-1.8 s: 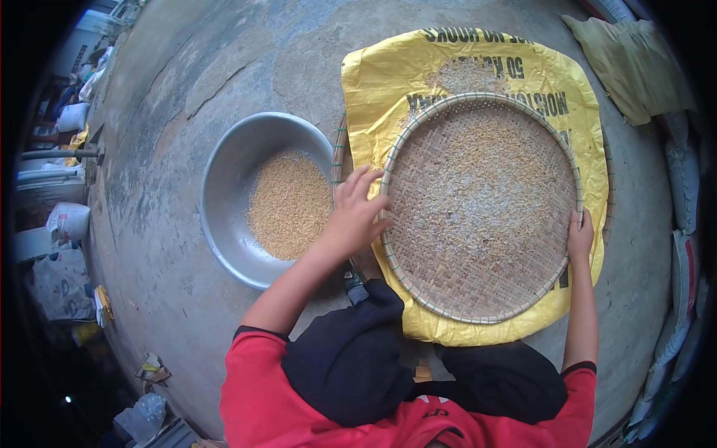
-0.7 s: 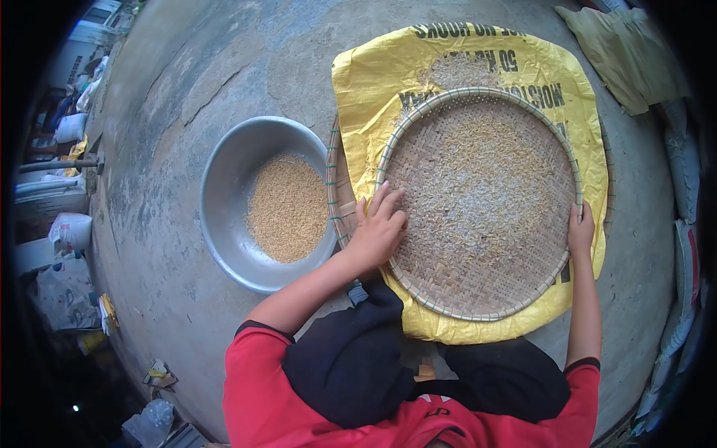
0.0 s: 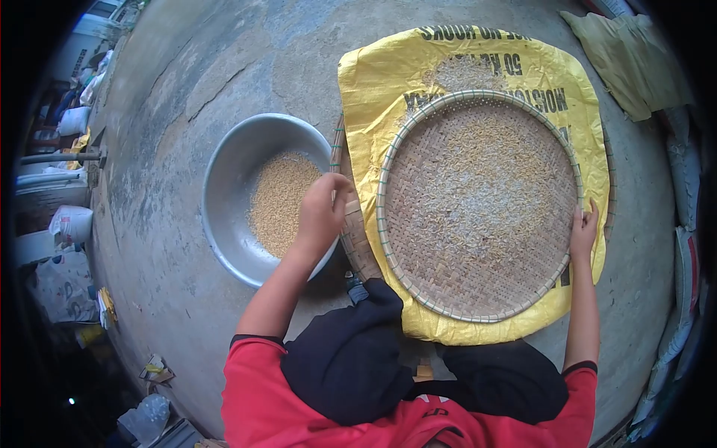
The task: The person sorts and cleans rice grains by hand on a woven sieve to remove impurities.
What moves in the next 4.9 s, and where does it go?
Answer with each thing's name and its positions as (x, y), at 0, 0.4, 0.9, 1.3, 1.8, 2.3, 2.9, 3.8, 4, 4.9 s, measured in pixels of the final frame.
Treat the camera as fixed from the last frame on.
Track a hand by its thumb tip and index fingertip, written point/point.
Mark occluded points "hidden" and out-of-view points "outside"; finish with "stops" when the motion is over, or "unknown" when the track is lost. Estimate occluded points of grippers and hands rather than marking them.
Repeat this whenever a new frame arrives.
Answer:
round woven bamboo sieve: (479, 206) (480, 206) (479, 205) (480, 205) (480, 205) (481, 206) (482, 206) (484, 180) stops
left hand: (349, 193)/(346, 189) (358, 191)/(357, 182) (425, 232)/(424, 225) (389, 207)/(388, 201) (400, 223)/(404, 210) (418, 234)/(417, 228) (422, 226)/(421, 221) (407, 191)/(407, 187) (405, 191)/(405, 186) (422, 190)/(423, 181)

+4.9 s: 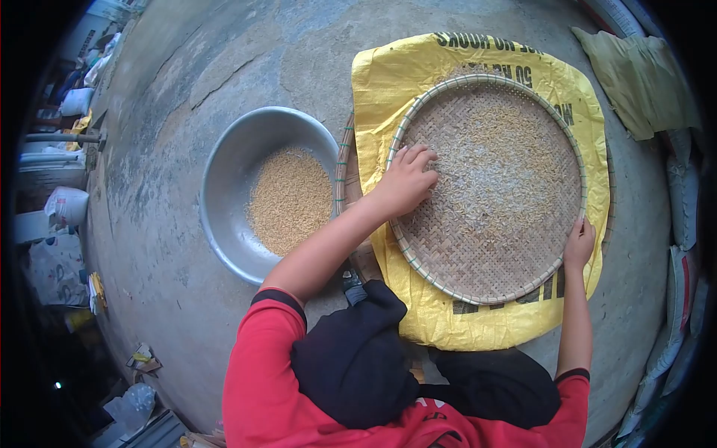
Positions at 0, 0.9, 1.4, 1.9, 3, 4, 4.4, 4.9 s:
left hand: (428, 194)/(431, 185) (431, 188)/(430, 183) (428, 185)/(428, 178) (427, 185)/(426, 177) (421, 192)/(422, 182) (383, 188)/(381, 179) (418, 194)/(417, 188) (415, 191)/(416, 185)

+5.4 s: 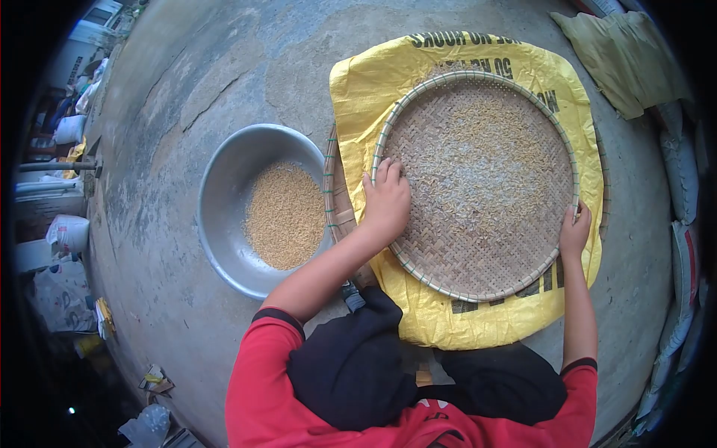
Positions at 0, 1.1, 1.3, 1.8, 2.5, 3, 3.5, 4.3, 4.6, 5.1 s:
left hand: (404, 195)/(400, 187) (302, 190)/(295, 175) (376, 198)/(377, 187) (403, 223)/(405, 216) (300, 204)/(295, 191) (413, 222)/(409, 215) (323, 199)/(317, 186) (427, 216)/(429, 212) (420, 208)/(423, 201) (365, 196)/(364, 183)

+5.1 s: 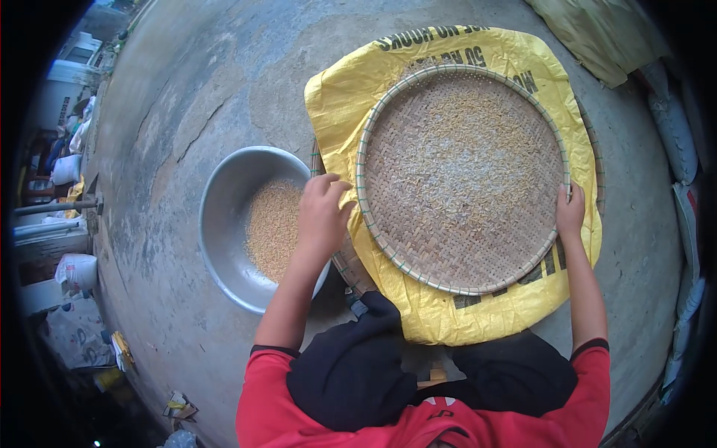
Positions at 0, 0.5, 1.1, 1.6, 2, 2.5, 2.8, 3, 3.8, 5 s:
left hand: (350, 205)/(347, 192) (419, 220)/(416, 215) (423, 222)/(419, 216) (297, 222)/(288, 205) (427, 235)/(431, 220) (428, 225)/(427, 217) (339, 191)/(332, 187) (290, 206)/(281, 197) (430, 229)/(427, 220) (293, 201)/(272, 173)

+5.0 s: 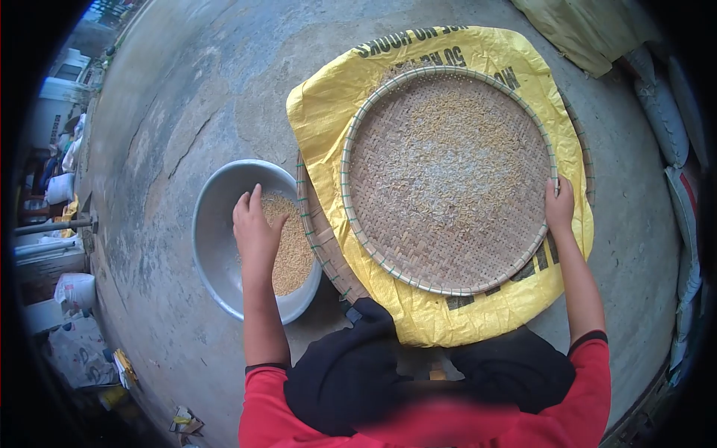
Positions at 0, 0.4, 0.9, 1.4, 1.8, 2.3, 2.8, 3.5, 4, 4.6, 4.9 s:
round woven bamboo sieve: (449, 180) (451, 180) (456, 175) (467, 188) (463, 197) (453, 194) stops
left hand: (281, 213)/(258, 187) (356, 171)/(337, 155) (340, 167)/(332, 162) (350, 182)/(342, 179) (354, 200)/(340, 195) (376, 160)/(372, 143) (459, 177)/(459, 144) (370, 188)/(371, 181) (371, 184)/(366, 178) stops
right hand: (550, 180)/(556, 176) (551, 180)/(555, 174) (569, 182)/(571, 175) (567, 180)/(570, 177) (563, 181)/(567, 178) (552, 184)/(558, 175) stops

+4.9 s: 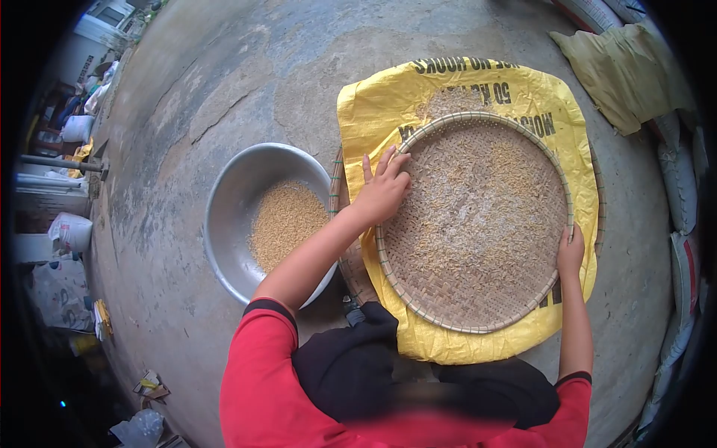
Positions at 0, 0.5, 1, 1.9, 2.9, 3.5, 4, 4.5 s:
left hand: (406, 191)/(403, 187) (405, 193)/(403, 191) (383, 185)/(382, 180) (404, 207)/(404, 197) (394, 201)/(391, 190) (287, 211)/(288, 201) (415, 207)/(411, 200) (406, 194)/(401, 191)

